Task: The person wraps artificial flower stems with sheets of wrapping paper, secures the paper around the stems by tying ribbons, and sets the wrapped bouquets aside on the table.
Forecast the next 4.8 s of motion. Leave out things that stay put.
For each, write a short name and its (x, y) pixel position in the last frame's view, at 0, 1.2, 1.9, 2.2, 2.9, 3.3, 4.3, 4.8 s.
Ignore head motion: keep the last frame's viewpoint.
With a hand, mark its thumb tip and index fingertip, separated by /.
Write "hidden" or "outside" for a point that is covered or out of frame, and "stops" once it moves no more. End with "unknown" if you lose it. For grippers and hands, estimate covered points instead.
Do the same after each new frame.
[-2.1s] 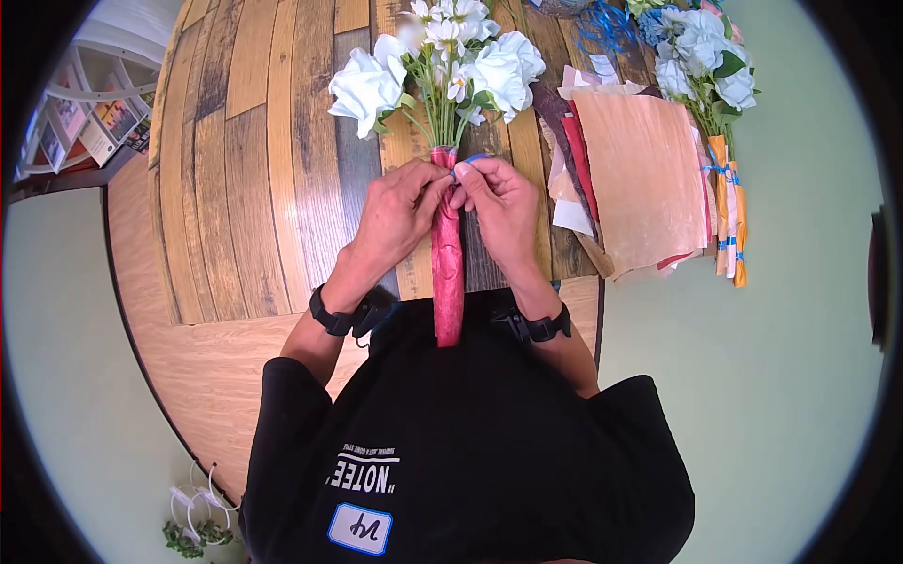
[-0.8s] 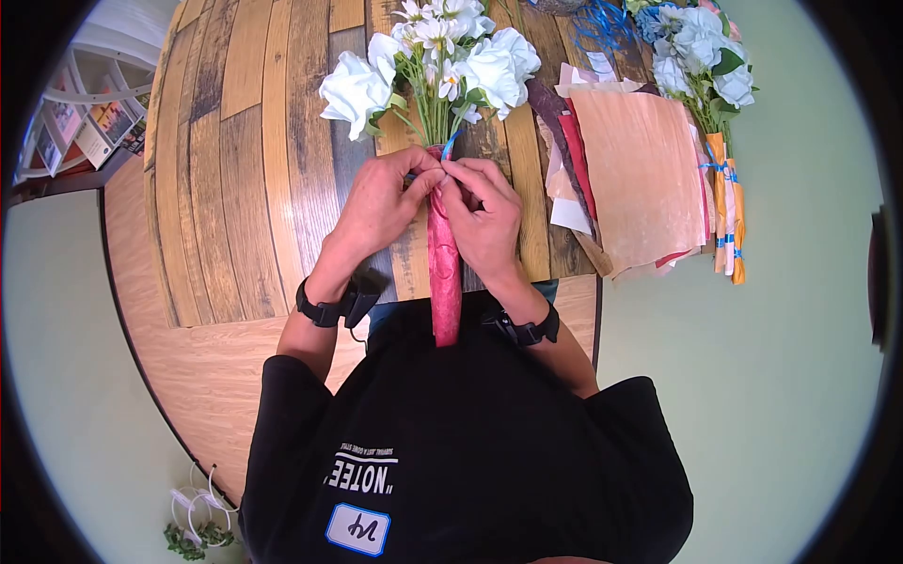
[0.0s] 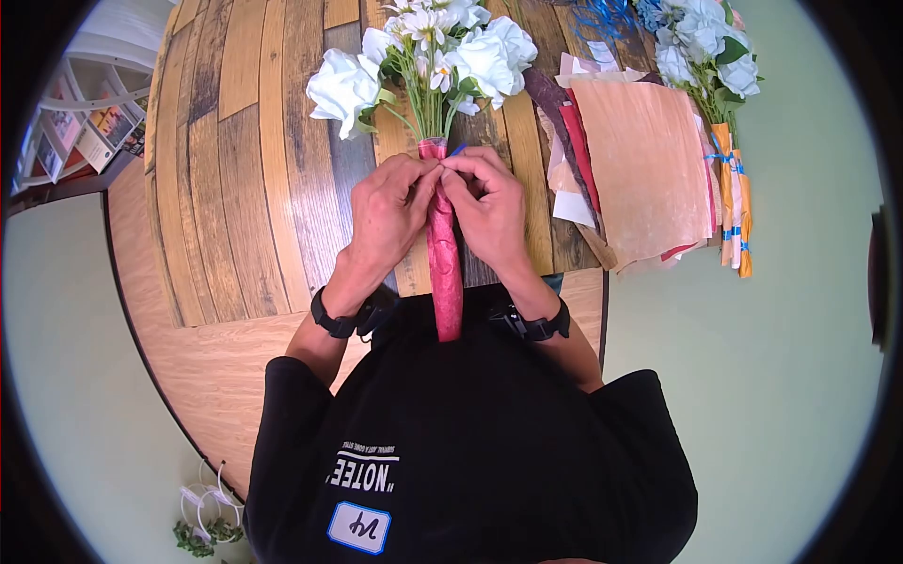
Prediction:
blue ribbon: (453, 154) (438, 171) (439, 169) (440, 168) (441, 165) (439, 170) (442, 161) (439, 160)

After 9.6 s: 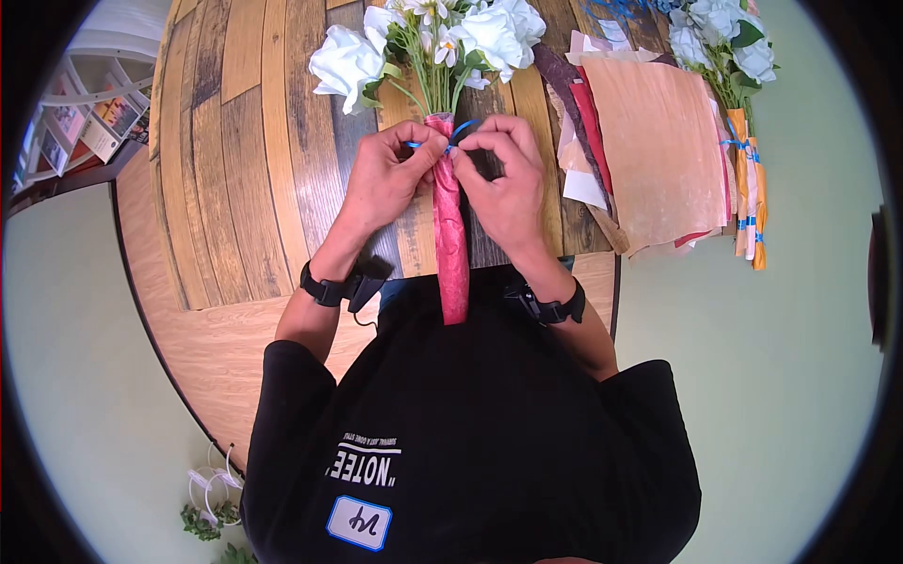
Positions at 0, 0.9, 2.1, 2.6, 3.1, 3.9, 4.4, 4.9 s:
white flower bouquet in red paper: (440, 125) (441, 124) (444, 125) (444, 124) (441, 125) (431, 125) (369, 101) (324, 84)
blue ribbon: (450, 147) (445, 143) (449, 147) (446, 145) (442, 146) (434, 149) (381, 119) (337, 98)
left hand: (443, 140)/(441, 150) (441, 137)/(442, 149) (439, 139)/(440, 149) (429, 135)/(430, 145) (422, 133)/(421, 143) (457, 187)/(446, 170) (406, 146)/(409, 135) (372, 115)/(369, 105)
right hand: (462, 152)/(468, 141) (448, 161)/(455, 152) (454, 162)/(466, 157) (464, 161)/(474, 159) (457, 160)/(474, 158) (455, 168)/(451, 147) (425, 243)/(436, 222) (400, 220)/(414, 239)

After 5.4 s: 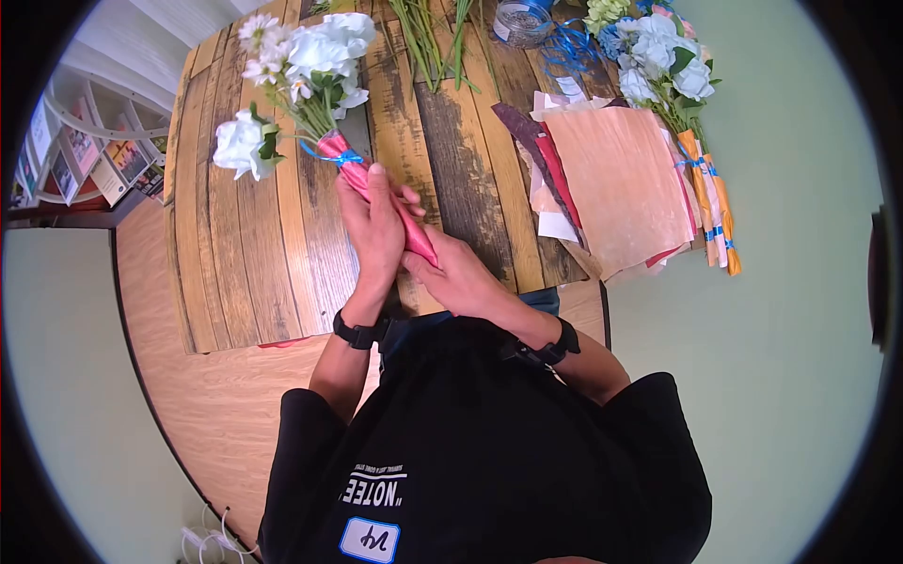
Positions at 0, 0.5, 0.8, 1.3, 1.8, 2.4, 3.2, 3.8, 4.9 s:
white flower bouquet in red paper: (334, 147) (319, 146) (319, 152) (312, 172) (313, 170) (340, 159) (335, 166) stops
blue ribbon: (347, 158) (331, 156) (330, 163) (328, 188) (324, 182) (348, 168) stops
blue ribbon: hidden hidden hidden hidden (580, 42) (621, 78) (513, 222) (477, 181) (430, 236)
left hand: (376, 165)/(376, 172) (394, 199)/(404, 195) (390, 207)/(411, 226) (397, 237)/(404, 251) (385, 222)/(394, 239) (416, 223)/(382, 251) (487, 255)/(503, 255) (404, 220)/(425, 238) (415, 235)/(422, 258)
right hand: (405, 258)/(416, 243) (394, 241)/(396, 242) (438, 253)/(443, 229) (544, 79)/(558, 75) (585, 37)/(585, 45) (669, 55)/(639, 64) (556, 236)/(539, 266) (564, 153)/(565, 173) (440, 244)/(439, 244)

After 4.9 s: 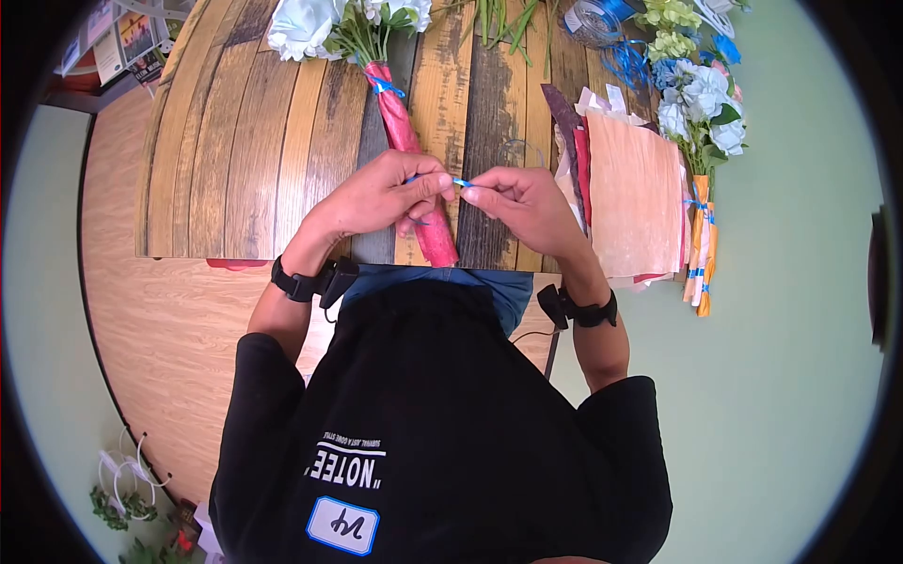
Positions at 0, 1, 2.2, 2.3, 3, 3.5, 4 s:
white flower bouquet in red paper: (381, 82) (384, 94) (377, 113) (372, 115) (360, 127) (358, 140) (357, 142)
blue ribbon: (385, 87) (382, 87) (370, 90) (365, 93) (353, 102) (350, 115) (351, 111)
blue ribbon: (461, 183) (509, 142) (429, 210) (423, 212) (475, 185) (469, 194) (457, 206)
left hand: (449, 177)/(443, 204) (441, 198)/(386, 162) (417, 204)/(411, 212) (412, 212)/(405, 223) (364, 222)/(368, 234) (358, 243)/(368, 257) (341, 258)/(357, 248)
right hand: (470, 195)/(465, 196) (503, 148)/(509, 151) (427, 214)/(427, 227) (421, 215)/(423, 230) (369, 205)/(384, 219) (372, 219)/(379, 229) (368, 224)/(374, 228)

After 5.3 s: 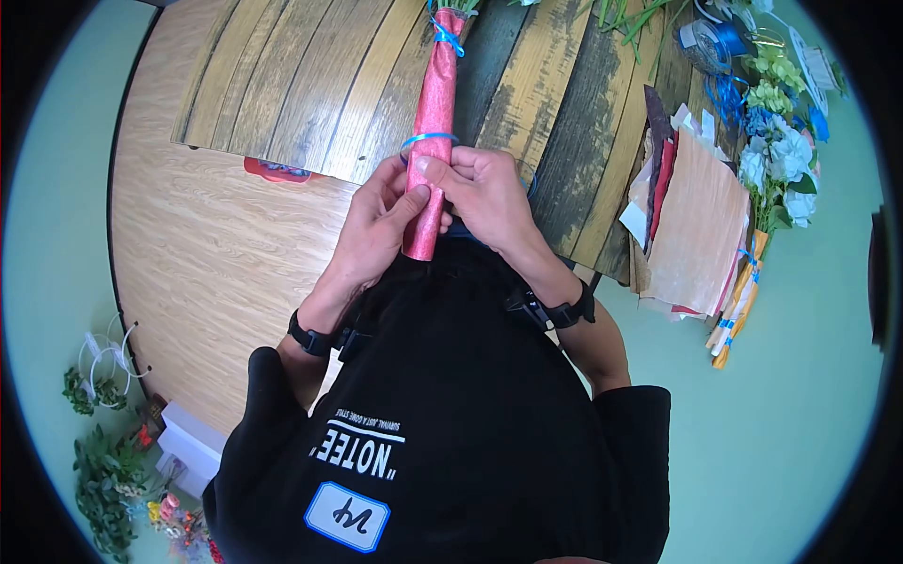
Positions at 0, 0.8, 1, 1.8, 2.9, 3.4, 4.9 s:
white flower bouquet in red paper: (442, 68) (407, 64) (408, 66) (409, 66) (408, 54) (409, 55) (402, 53)
blue ribbon: (446, 38) (417, 30) (418, 30) (420, 31) (417, 31) (417, 34) (410, 29)
blue ribbon: (432, 137) (422, 171) (424, 175) (498, 136) (413, 177) (422, 154) (364, 200)
left hand: (432, 185)/(431, 160) (388, 163)/(389, 137) (386, 161)/(395, 167) (385, 168)/(387, 136) (369, 159)/(383, 143) (373, 165)/(381, 144) (359, 157)/(373, 138)
right hand: (425, 159)/(415, 172) (451, 185)/(454, 196) (454, 196)/(459, 205) (374, 185)/(376, 193) (396, 151)/(402, 137) (363, 195)/(376, 194) (386, 158)/(380, 162)

